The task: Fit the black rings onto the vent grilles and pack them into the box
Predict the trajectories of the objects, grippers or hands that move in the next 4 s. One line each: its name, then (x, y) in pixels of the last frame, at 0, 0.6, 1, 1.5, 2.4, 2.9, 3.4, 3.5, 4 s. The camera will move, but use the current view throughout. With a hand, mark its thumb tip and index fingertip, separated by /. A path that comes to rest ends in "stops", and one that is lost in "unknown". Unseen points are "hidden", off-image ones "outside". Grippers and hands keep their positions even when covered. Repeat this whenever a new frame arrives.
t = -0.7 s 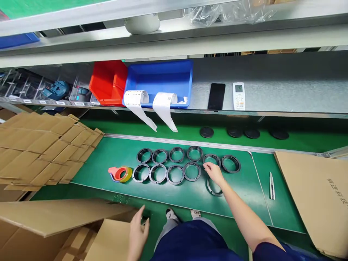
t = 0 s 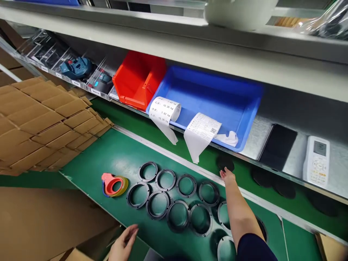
round black vent grille: (225, 164) (165, 239) outside outside outside outside (214, 239) (245, 224) (254, 226)
left hand: (140, 231)/(139, 228) (147, 223)/(167, 200) outside/(161, 249) outside (135, 259)/(171, 244) (146, 237)/(175, 239) (198, 221)/(205, 221) (199, 220)/(203, 219) (185, 223)/(186, 221)
right hand: (224, 165)/(223, 167) (173, 255)/(171, 250) outside outside outside outside/(172, 251) (209, 259)/(220, 213) (231, 233)/(248, 211) (250, 218)/(259, 207)

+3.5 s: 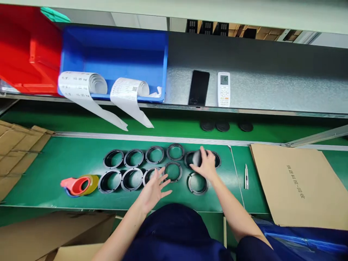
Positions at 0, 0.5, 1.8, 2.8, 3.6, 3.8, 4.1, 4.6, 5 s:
round black vent grille: (198, 159) (209, 160) (213, 159) stops
round black vent grille: (207, 125) (207, 125) (146, 185) (150, 200) (191, 159) (191, 159) (190, 159) (194, 160) (194, 160)
round black vent grille: (222, 126) (222, 126) (222, 126) (222, 126) (222, 126) (222, 126) (222, 126) (208, 124) (155, 161)
left hand: (156, 169)/(165, 169) (153, 179)/(157, 179) (109, 189)/(135, 170) (116, 207)/(148, 191) (152, 181)/(159, 178) (150, 183)/(156, 181) (148, 184)/(152, 181) (146, 182)/(146, 182) (139, 162)/(150, 156)
right hand: (190, 169)/(199, 149) (206, 155)/(211, 146) (157, 179)/(154, 177) (153, 194)/(142, 202) (185, 167)/(191, 149) (186, 166)/(192, 149) (184, 158)/(188, 147) (211, 121)/(210, 124) (163, 170)/(164, 174)

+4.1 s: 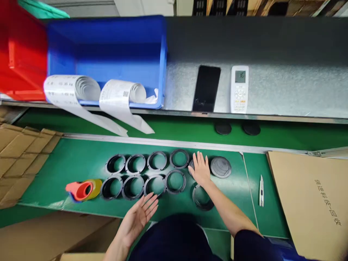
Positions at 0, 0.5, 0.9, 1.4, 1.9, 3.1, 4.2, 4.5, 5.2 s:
round black vent grille: (222, 128) (218, 128) (156, 178) (124, 236) outside (160, 193) (183, 157) stops
round black vent grille: (251, 128) (251, 128) (251, 128) (251, 128) (251, 128) (251, 128) (227, 128) (221, 128) (147, 212)
left hand: (148, 196)/(153, 192) (146, 193)/(147, 191) (136, 175)/(150, 167) (92, 236)/(120, 201) outside/(112, 227) (144, 199)/(154, 191) unknown
right hand: (189, 166)/(194, 154) (222, 123)/(220, 127) (163, 186)/(164, 189) (146, 222)/(151, 216) outside/(122, 251) (157, 211)/(156, 177) unknown

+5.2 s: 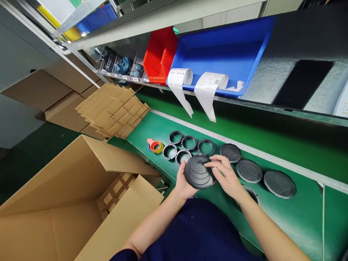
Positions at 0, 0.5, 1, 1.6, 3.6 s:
round black vent grille: (200, 172) (187, 206) (187, 212) (216, 175) (108, 207)
black plastic ring: (218, 170) (218, 170) (218, 170) (218, 170) (152, 193)
left hand: (185, 160)/(201, 158) (180, 180)/(193, 177) (180, 179)/(198, 181) (188, 179)/(194, 179) (144, 213)/(138, 186)
right hand: (215, 169)/(208, 166) (197, 188)/(190, 184) (204, 194)/(194, 182) (208, 180)/(218, 162) unknown

